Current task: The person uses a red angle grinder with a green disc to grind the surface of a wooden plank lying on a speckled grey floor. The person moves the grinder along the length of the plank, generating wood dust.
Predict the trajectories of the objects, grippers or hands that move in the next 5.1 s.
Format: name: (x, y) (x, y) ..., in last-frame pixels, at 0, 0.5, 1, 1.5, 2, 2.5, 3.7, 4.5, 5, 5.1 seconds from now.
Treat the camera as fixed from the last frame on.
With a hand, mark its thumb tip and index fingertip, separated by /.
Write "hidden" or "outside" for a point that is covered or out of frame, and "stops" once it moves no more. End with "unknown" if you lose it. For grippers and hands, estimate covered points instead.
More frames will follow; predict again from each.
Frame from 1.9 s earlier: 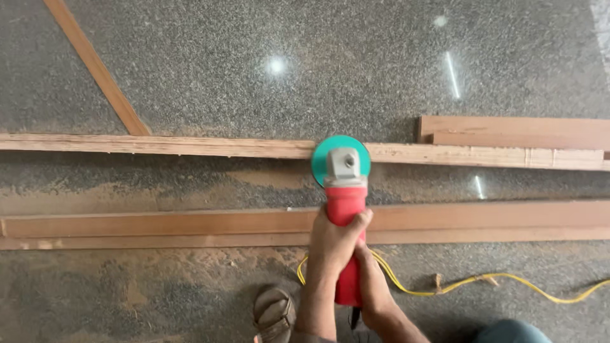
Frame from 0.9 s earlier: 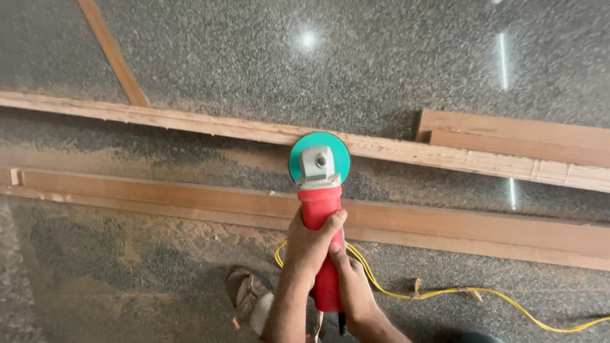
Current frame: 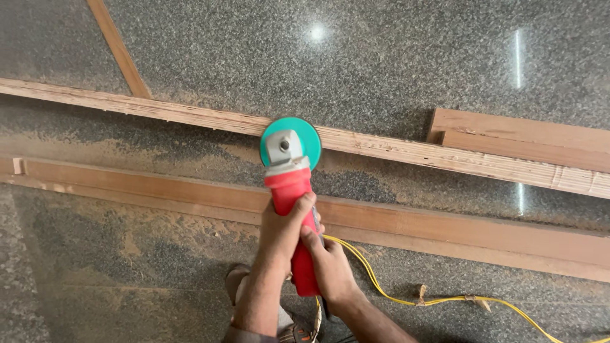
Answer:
red angle grinder with green disc: (291, 189) (319, 208) (329, 198) (346, 211) (345, 212) (345, 215) (353, 224) (341, 208) (309, 196) (314, 193)
left hand: (310, 195)/(307, 200) (339, 218)/(330, 213) (352, 207)/(343, 205) (373, 221)/(362, 215) (371, 224)/(358, 217) (372, 229)/(361, 220) (384, 233)/(370, 224) (367, 219)/(356, 213) (336, 206)/(329, 203) (338, 200)/(331, 199)
right hand: (307, 229)/(294, 249) (329, 249)/(311, 264) (342, 243)/(323, 260) (362, 255)/(340, 270) (358, 255)/(338, 267) (356, 262)/(336, 268) (366, 270)/(343, 274) (353, 257)/(333, 270) (327, 247)/(314, 254) (329, 241)/(314, 253)

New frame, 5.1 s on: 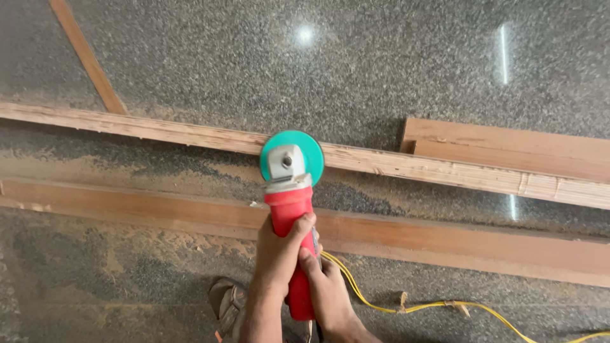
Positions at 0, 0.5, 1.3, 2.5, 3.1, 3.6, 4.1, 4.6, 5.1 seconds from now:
red angle grinder with green disc: (290, 207) (353, 225) (325, 210) (324, 225) (338, 224) (366, 237) (360, 238) (328, 223) (321, 224)
left hand: (310, 216)/(305, 213) (373, 240)/(359, 229) (349, 222)/(341, 219) (348, 234)/(337, 227) (362, 232)/(350, 225) (391, 253)/(373, 239) (389, 250)/(373, 235) (353, 234)/(344, 227) (351, 232)/(342, 228)
right hand: (307, 254)/(293, 265) (358, 270)/(333, 268) (340, 258)/(321, 268) (338, 272)/(323, 280) (353, 270)/(334, 274) (377, 283)/(352, 279) (372, 281)/(348, 280) (342, 268)/(325, 277) (345, 272)/(329, 282)

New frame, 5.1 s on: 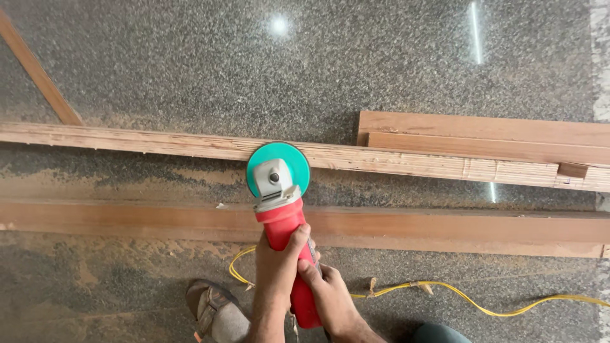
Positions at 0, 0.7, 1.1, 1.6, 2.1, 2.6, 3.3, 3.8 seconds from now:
red angle grinder with green disc: (283, 222) (318, 227) (359, 234) (383, 232) (339, 224) (459, 234) (333, 225) (315, 227)
left hand: (308, 229)/(302, 225) (350, 237)/(340, 233) (387, 247)/(369, 233) (408, 250)/(387, 234) (369, 232)/(360, 233) (501, 257)/(463, 237) (365, 233)/(356, 232) (346, 238)/(338, 236)
right hand: (310, 266)/(297, 276) (342, 273)/(327, 279) (364, 266)/(340, 271) (390, 277)/(372, 263) (356, 272)/(340, 275) (450, 279)/(425, 264) (352, 268)/(335, 274) (341, 274)/(331, 278)

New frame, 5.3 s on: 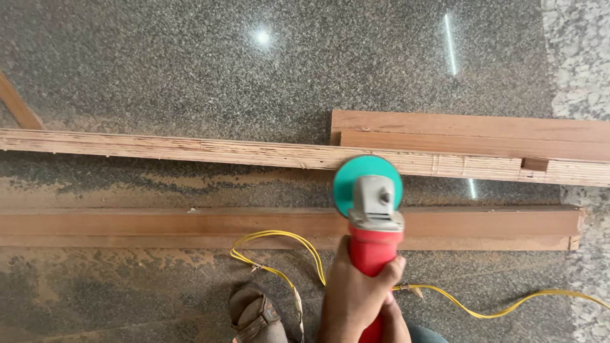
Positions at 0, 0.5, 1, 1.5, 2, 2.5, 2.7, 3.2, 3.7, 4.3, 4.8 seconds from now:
red angle grinder with green disc: (373, 245) (286, 232) (356, 241) (290, 232) (317, 232) (349, 226) (377, 233) (386, 218) (376, 209) (359, 228) (392, 229)
left hand: (399, 261)/(378, 246) (314, 238)/(306, 236) (380, 258)/(358, 240) (308, 242)/(296, 235) (327, 247)/(311, 236) (367, 250)/(344, 234) (398, 256)/(372, 238) (422, 239)/(402, 227) (411, 226)/(388, 214) (392, 244)/(371, 233) (430, 248)/(406, 234)
right hand: (383, 290)/(366, 273) (314, 278)/(303, 284) (360, 276)/(343, 263) (305, 271)/(287, 280) (330, 270)/(309, 262) (357, 264)/(335, 253) (374, 264)/(349, 259) (400, 261)/(373, 257) (388, 255)/(363, 251) (375, 268)/(352, 281) (400, 267)/(374, 265)

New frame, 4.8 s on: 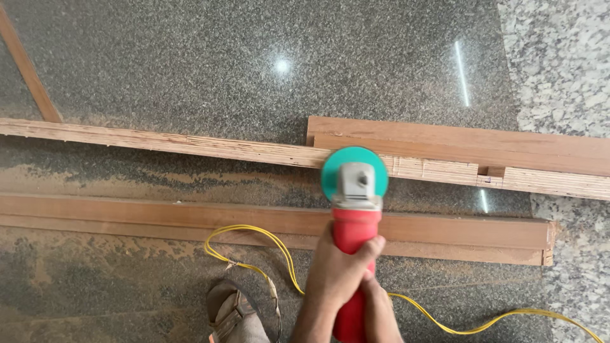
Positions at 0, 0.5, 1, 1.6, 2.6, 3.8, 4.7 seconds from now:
red angle grinder with green disc: (356, 226) (330, 215) (382, 219) (332, 225) (356, 219) (429, 245) (361, 238)
left hand: (379, 238)/(363, 228) (354, 226)/(342, 218) (409, 238)/(390, 225) (356, 236)/(346, 233) (388, 229)/(371, 224) (471, 261)/(444, 248) (398, 247)/(384, 243)
right hand: (365, 268)/(342, 266) (345, 260)/(323, 270) (391, 262)/(367, 255) (347, 270)/(329, 283) (375, 261)/(350, 277) (431, 284)/(400, 283) (377, 282)/(355, 290)

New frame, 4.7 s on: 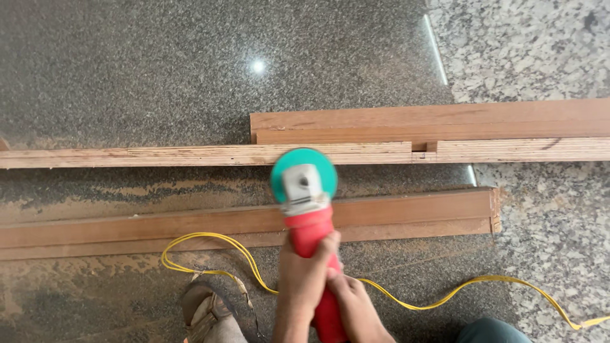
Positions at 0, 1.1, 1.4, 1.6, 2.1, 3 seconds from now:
red angle grinder with green disc: (311, 229) (361, 218) (333, 219) (360, 222) (353, 217) (288, 193)
left hand: (335, 234)/(327, 232) (388, 228)/(373, 222) (363, 222)/(350, 220) (391, 226)/(374, 221) (388, 220)/(370, 213) (305, 197)/(300, 198)
right hand: (334, 271)/(317, 280) (381, 265)/(357, 266) (359, 266)/(340, 282) (378, 267)/(355, 271) (376, 264)/(355, 277) (310, 235)/(289, 254)

